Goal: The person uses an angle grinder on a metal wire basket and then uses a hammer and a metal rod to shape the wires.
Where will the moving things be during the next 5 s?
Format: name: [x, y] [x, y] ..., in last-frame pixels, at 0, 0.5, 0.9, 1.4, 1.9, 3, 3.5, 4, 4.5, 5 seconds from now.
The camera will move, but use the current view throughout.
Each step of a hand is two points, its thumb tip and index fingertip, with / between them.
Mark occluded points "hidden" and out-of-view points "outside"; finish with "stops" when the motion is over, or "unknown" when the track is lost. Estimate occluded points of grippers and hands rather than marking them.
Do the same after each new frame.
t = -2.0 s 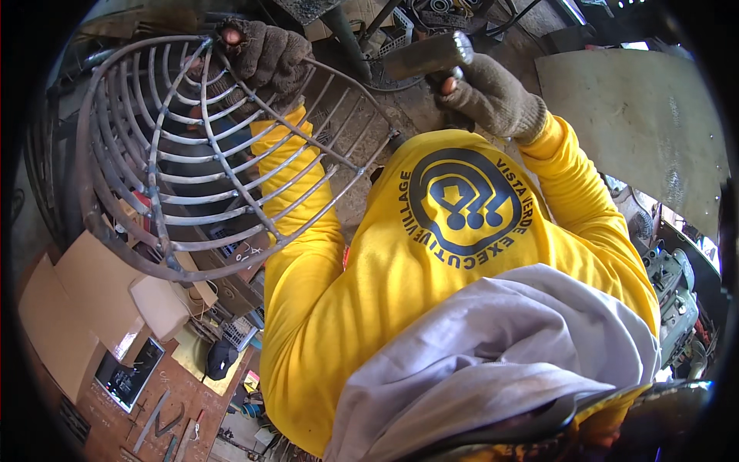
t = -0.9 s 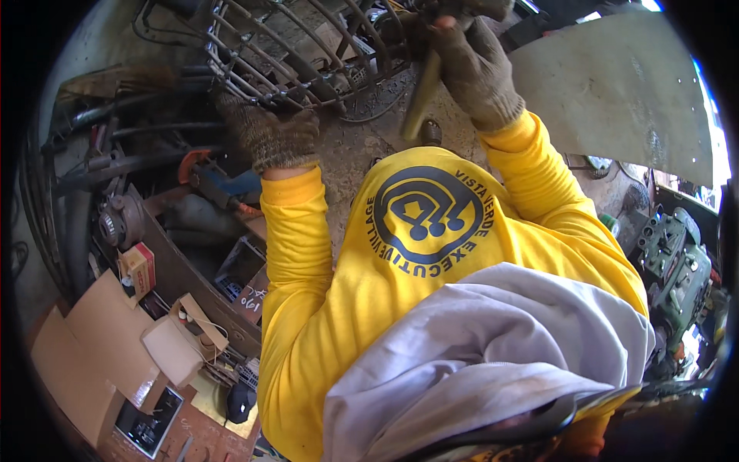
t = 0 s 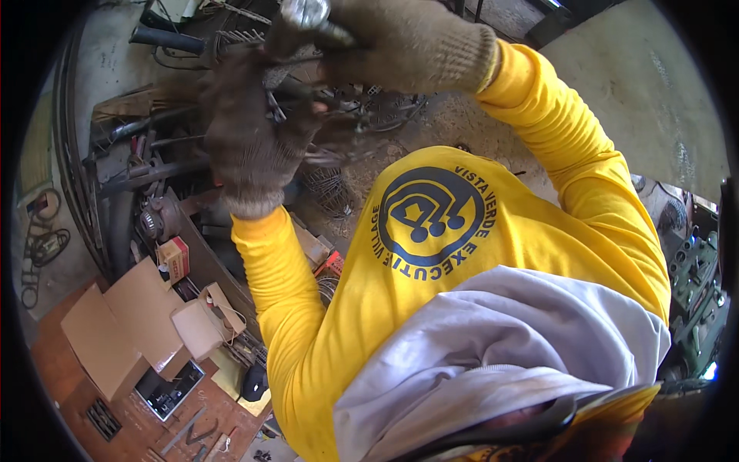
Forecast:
metal wire basket: [341, 104] [337, 111] [361, 114] [368, 114] [351, 99] [324, 106] [338, 103] [340, 116] [327, 113] [307, 114]
metal-handled hammer: [309, 25] [427, 23] [414, 39] [407, 43] [467, 48] [387, 82] [448, 77] [406, 47] [393, 97] [386, 76]
left hand: [294, 90]/[258, 70] [296, 148]/[272, 163] [334, 158]/[322, 154] [357, 142]/[345, 127] [347, 138]/[339, 132] [334, 136]/[328, 133] [334, 134]/[332, 133] [315, 155]/[302, 153] [330, 147]/[326, 145] [326, 144]/[315, 138]
right hand: [329, 57]/[308, 30] [402, 33]/[391, 17] [387, 63]/[386, 45] [389, 67]/[381, 39] [415, 91]/[415, 53] [389, 121]/[401, 89] [393, 119]/[405, 87] [409, 88]/[414, 77] [390, 138]/[395, 98] [391, 111]/[400, 90]

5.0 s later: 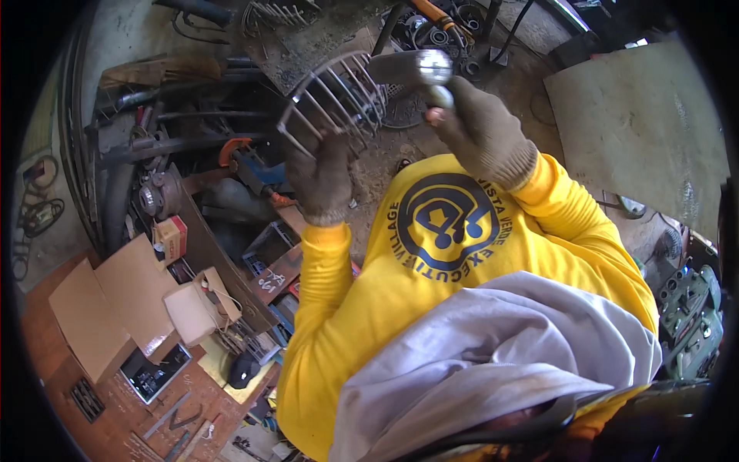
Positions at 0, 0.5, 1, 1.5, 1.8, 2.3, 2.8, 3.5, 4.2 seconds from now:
metal wire basket: [335, 102] [365, 118] [373, 111] [378, 123] [383, 117] [386, 116] [385, 112] [388, 120] [389, 125]
metal-handled hammer: [423, 76] [460, 43] [470, 42] [466, 47] [457, 50] [453, 46] [463, 47] [451, 45] [433, 43]
left hand: [350, 135]/[339, 128] [330, 149]/[316, 139] [347, 146]/[327, 138] [343, 163]/[308, 129] [351, 151]/[343, 121] [330, 114]/[343, 118] [341, 123]/[341, 108] [341, 137]/[336, 119] [319, 130]/[311, 95]
right hand: [425, 112]/[434, 92] [444, 73]/[457, 61] [456, 68]/[457, 48] [453, 74]/[449, 54] [443, 63]/[444, 56] [442, 61]/[440, 61] [449, 60]/[444, 48] [435, 68]/[439, 54] [424, 73]/[428, 47]

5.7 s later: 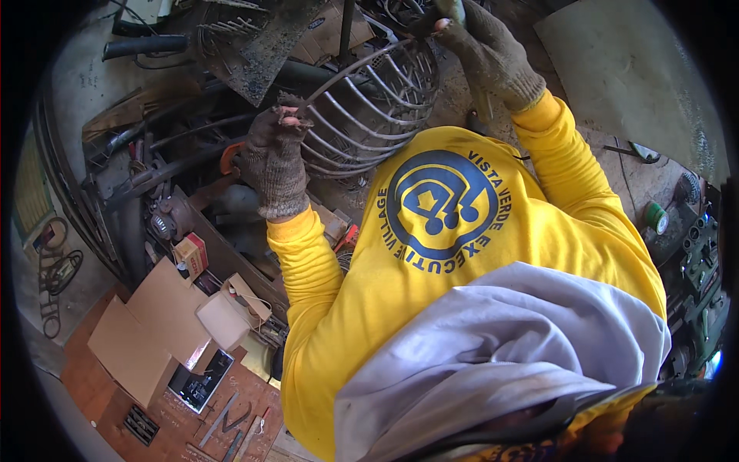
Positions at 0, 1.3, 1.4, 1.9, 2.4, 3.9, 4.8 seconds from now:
metal wire basket: [367, 110] [339, 100] [335, 102] [332, 96] [320, 107] [338, 109] [344, 114]
metal-handled hammer: [453, 14] [428, 24] [410, 64] [454, 79] [423, 58] [469, 43] [474, 44]
left hand: [292, 118]/[285, 109] [339, 144]/[327, 121] [339, 143]/[327, 120] [350, 135]/[337, 116] [301, 149]/[283, 127] [275, 150]/[256, 119] [271, 160]/[258, 124]
right hand: [441, 23]/[430, 2] [417, 64]/[427, 29] [419, 93]/[424, 56] [420, 103]/[422, 68] [422, 92]/[427, 64] [458, 69]/[460, 66] [457, 70]/[463, 60]

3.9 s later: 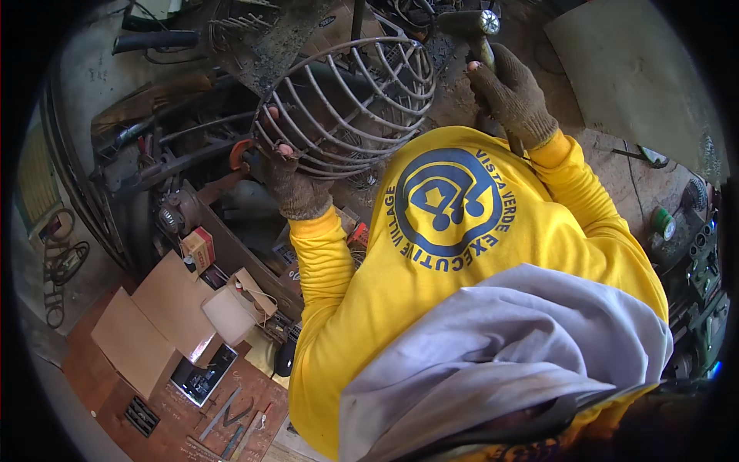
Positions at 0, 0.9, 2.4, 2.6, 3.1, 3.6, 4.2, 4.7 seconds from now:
metal wire basket: [346, 106] [353, 111] [363, 64] [339, 76] [300, 79] [259, 57] [276, 26] [284, 18]
metal-handled hammer: [478, 40] [483, 41] [454, 5] outside outside outside outside outside
left hand: [282, 145]/[264, 114] [278, 155]/[266, 120] [301, 98]/[329, 68] [279, 115]/[307, 80] [237, 128]/[236, 112] [205, 75]/[212, 66] [237, 13]/[237, 11] outside
right hand: [467, 67]/[470, 64] [467, 68]/[473, 58] [437, 12]/[423, 10] outside outside outside outside [377, 8]/outside

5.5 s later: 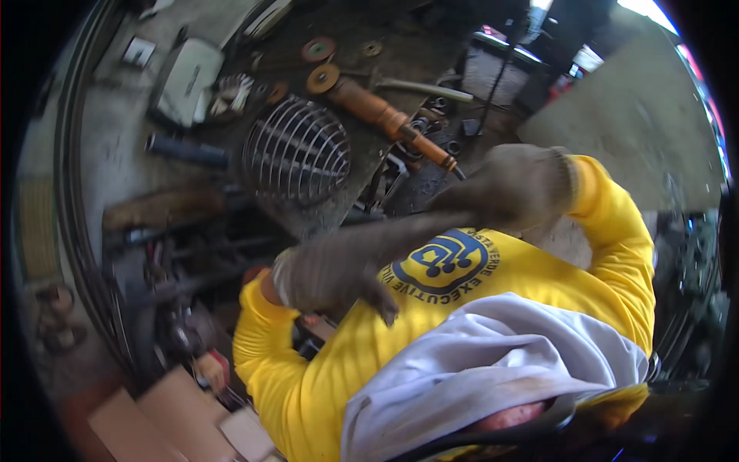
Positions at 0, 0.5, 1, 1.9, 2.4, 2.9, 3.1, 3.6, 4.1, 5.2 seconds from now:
left hand: [364, 272]/[377, 247] [457, 443]/[513, 418] outside/[494, 460] [426, 256]/[397, 233] [399, 246]/[388, 243] [394, 275]/[381, 269] [390, 274]/[386, 268] [332, 281]/[337, 263] [283, 292]/[280, 268] [280, 283]/[299, 258]
right hand: [477, 231]/[442, 208] [512, 175]/[497, 166] [508, 196]/[499, 191] [434, 201]/[422, 199] [416, 253]/[413, 234] [386, 267]/[390, 260] [373, 268]/[377, 257] [357, 317]/[340, 302] [343, 297]/[335, 283] [341, 288]/[350, 265]

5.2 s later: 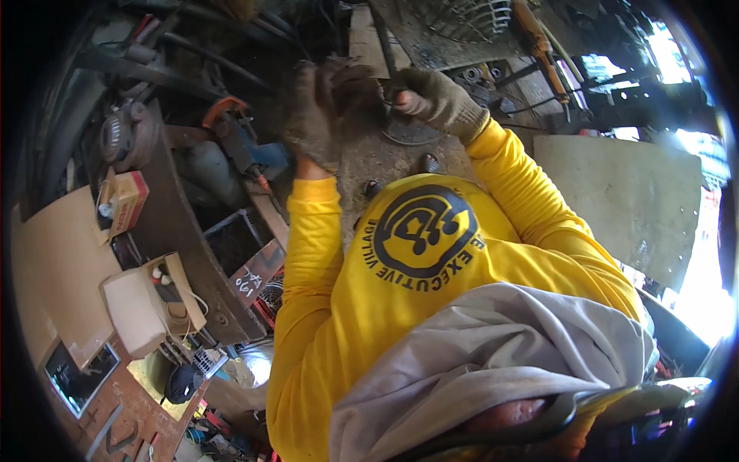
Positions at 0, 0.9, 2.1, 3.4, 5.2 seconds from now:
left hand: [301, 73]/[342, 64] [399, 110]/[416, 105] [396, 132]/[394, 118] [354, 117]/[347, 113] unknown
right hand: [386, 112]/[389, 106] [366, 135]/[365, 108] [371, 160]/[354, 143] [344, 148]/[344, 138] [424, 58]/[435, 61]

